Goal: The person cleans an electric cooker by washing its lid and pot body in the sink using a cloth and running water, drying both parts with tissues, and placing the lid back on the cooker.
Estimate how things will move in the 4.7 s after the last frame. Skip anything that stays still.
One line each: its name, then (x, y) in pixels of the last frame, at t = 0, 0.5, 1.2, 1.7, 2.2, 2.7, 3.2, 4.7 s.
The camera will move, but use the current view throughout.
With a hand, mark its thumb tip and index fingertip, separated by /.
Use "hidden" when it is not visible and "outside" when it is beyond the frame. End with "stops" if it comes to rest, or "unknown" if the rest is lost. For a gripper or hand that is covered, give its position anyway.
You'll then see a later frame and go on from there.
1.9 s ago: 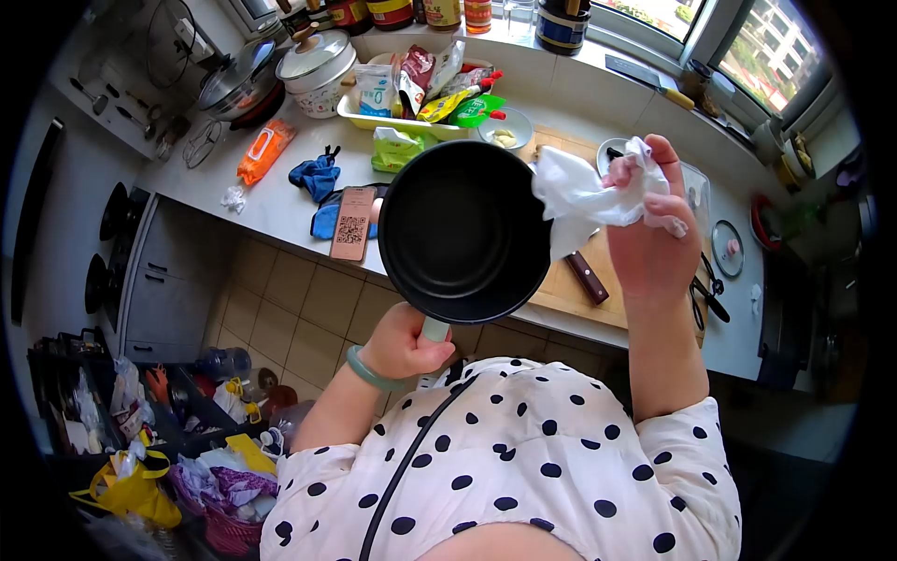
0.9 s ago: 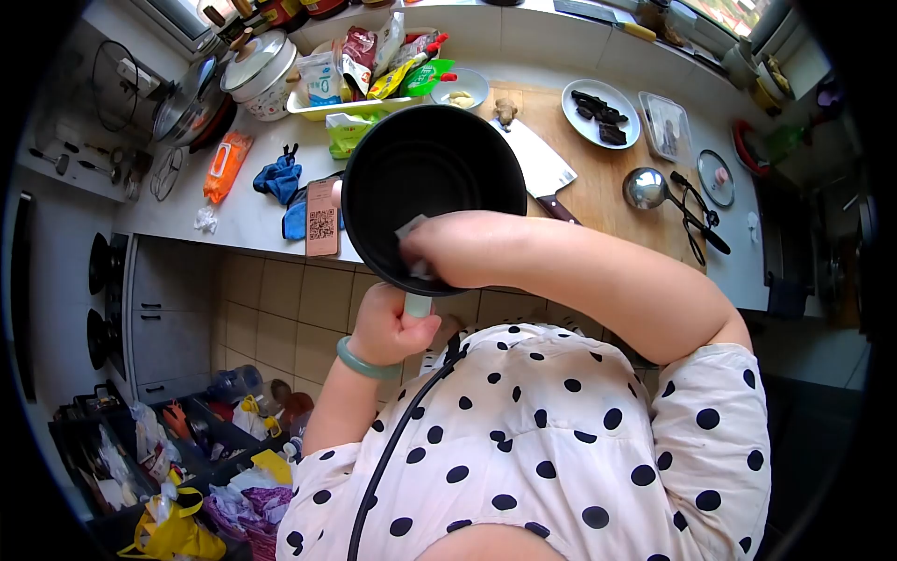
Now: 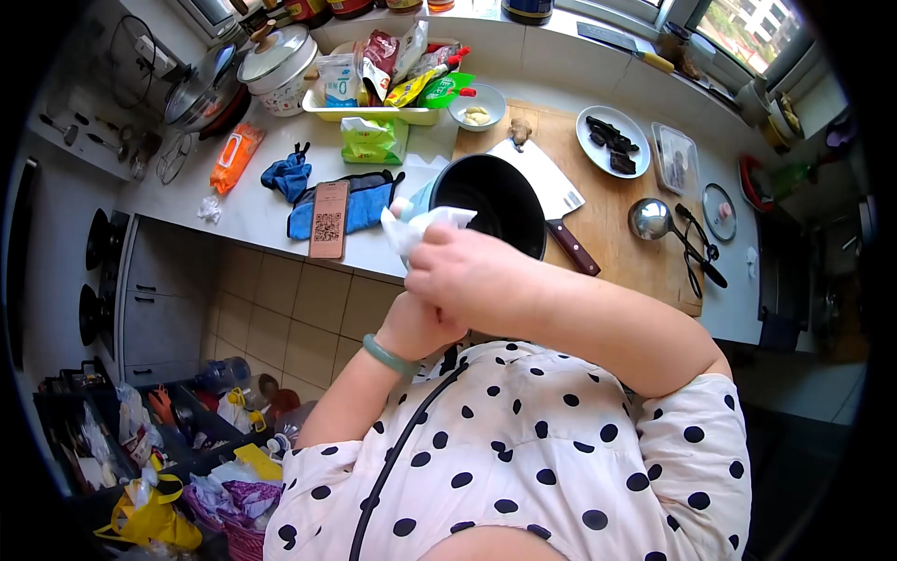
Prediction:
light blue electric cooker pot with pink handle: (479, 210) (406, 192) (438, 192) (470, 197) (479, 199) stops
white tissue: (423, 224) (463, 210) (543, 254) (542, 308) (485, 315) (537, 295) (494, 290) (662, 290)
left hand: (464, 314)/(457, 299) (409, 225)/(453, 228) (478, 237)/(495, 237) (518, 259)/(521, 251) (474, 292)/(483, 288) (556, 302)/(540, 293) (492, 303)/(483, 289) (497, 341)/(500, 315)
right hand: (449, 292)/(428, 290) (483, 260)/(466, 247) (566, 256)/(561, 246) (563, 300)/(560, 287) (538, 321)/(528, 306) (558, 289)/(530, 278) (545, 301)/(538, 280) (655, 298)/(667, 287)

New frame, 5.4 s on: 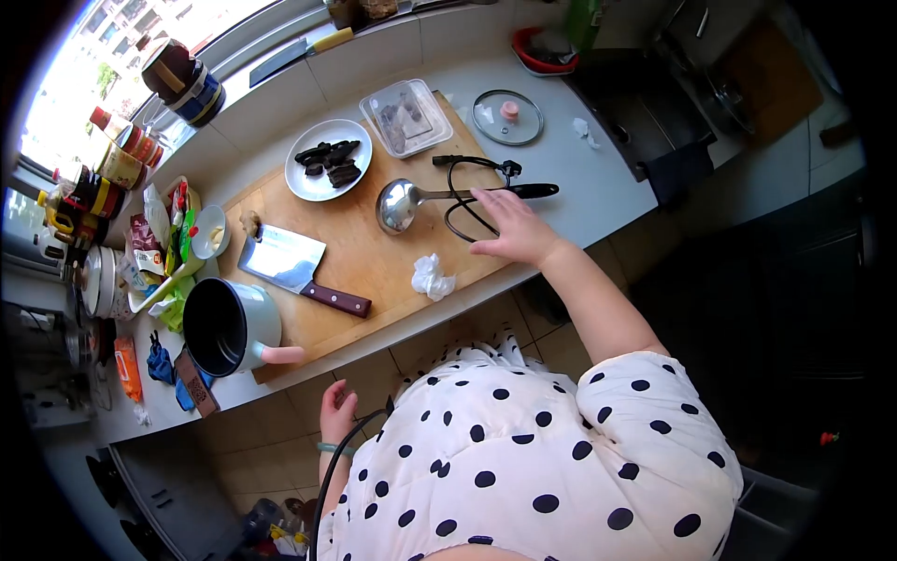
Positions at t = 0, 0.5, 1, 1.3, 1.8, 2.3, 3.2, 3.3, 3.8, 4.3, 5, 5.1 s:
black power cord: (474, 189) (470, 170) (471, 160) (475, 153) (471, 108) (372, 70) (100, 232) (86, 250) (200, 338) (191, 308) (222, 324) (222, 321)
left hand: (353, 397)/(343, 383) (339, 423)/(330, 411) (323, 424)/(316, 412) (324, 421)/(317, 409) (323, 399)/(315, 372) (279, 269)/(209, 192) (62, 244)/(70, 230) (51, 264)/(57, 251) (138, 361)/(149, 371) (193, 352)/(191, 351) (216, 366)/(211, 353) (214, 357)/(209, 341)
right hand: (475, 250)/(477, 191) (462, 241)/(453, 186) (469, 205)/(455, 171) (492, 166)/(476, 151) (486, 48)/(473, 30) (162, 25)/outside (80, 318)/(74, 261) (171, 371)/(177, 383) (208, 319)/(210, 319) (205, 325)/(181, 297) (228, 319)/(225, 307) (219, 318)/(217, 307)

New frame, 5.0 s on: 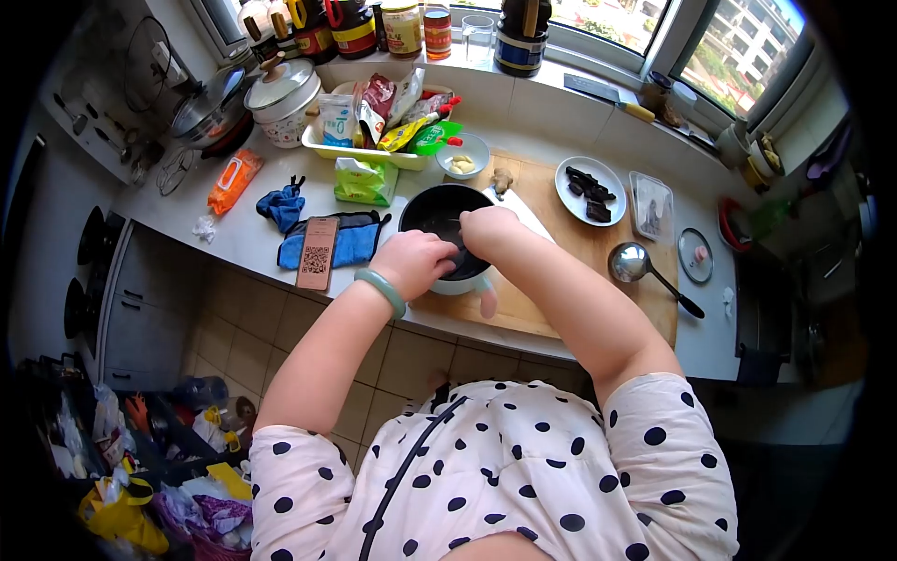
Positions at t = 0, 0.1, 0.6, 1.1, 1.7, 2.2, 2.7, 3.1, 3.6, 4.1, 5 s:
white tissue: (621, 326) (621, 326) (621, 326) (621, 326) (629, 330) (697, 341) (727, 288) (717, 332) (737, 350) (734, 291) (683, 267)
glass lid with pink knob: (695, 255) (695, 255) (695, 255) (691, 254) (728, 281) (724, 303) (703, 321) (711, 307) (700, 312) (705, 318) (712, 316)
left hand: (448, 266)/(448, 252) (452, 258)/(459, 242) (516, 272)/(531, 250) (566, 337)/(575, 317) (618, 339)/(633, 328) (684, 340)/(698, 336) (714, 293)/(729, 289) (704, 336)/(715, 332) (727, 345)/(739, 342) (720, 304)/(735, 299) (684, 265)/(683, 258)
right hand: (475, 238)/(473, 227) (476, 232)/(473, 221) (670, 281)/(667, 275) (699, 248)/(700, 243) (735, 278)/(736, 275) (728, 309)/(730, 304) (717, 312)/(706, 306) (727, 310)/(713, 300) (708, 315)/(696, 306) (719, 312)/(710, 303) (721, 310)/(710, 300)

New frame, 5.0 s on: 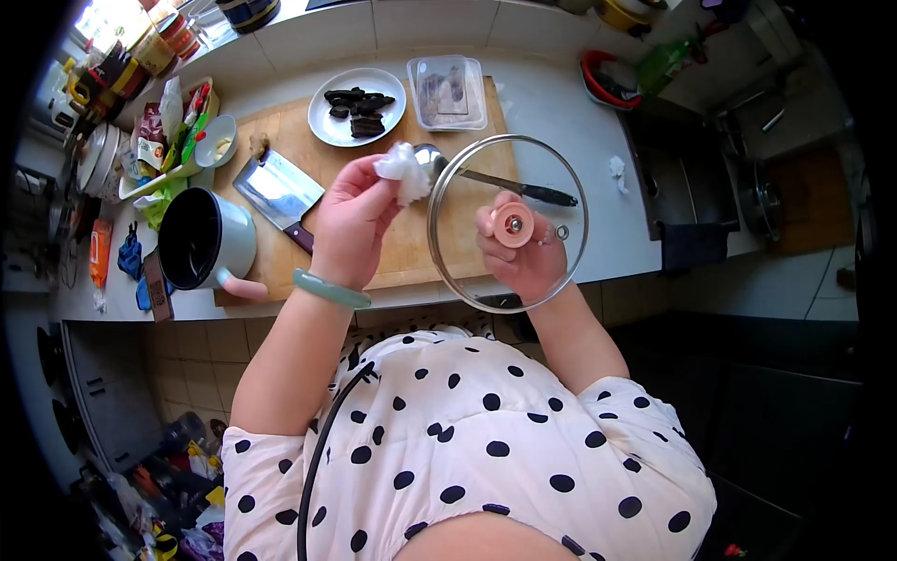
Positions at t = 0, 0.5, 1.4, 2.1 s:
white tissue: (404, 171) (429, 264) (212, 382) (218, 352)
glass lid with pink knob: (509, 224) (492, 191) (171, 245) (146, 261)
left hand: (394, 171)/(399, 159) (420, 256)/(441, 242) (209, 384)/(207, 374) (219, 359)/(217, 348)
right hand: (528, 210)/(496, 200) (514, 184)/(493, 177) (165, 241)/(163, 236) (195, 332)/(169, 308)

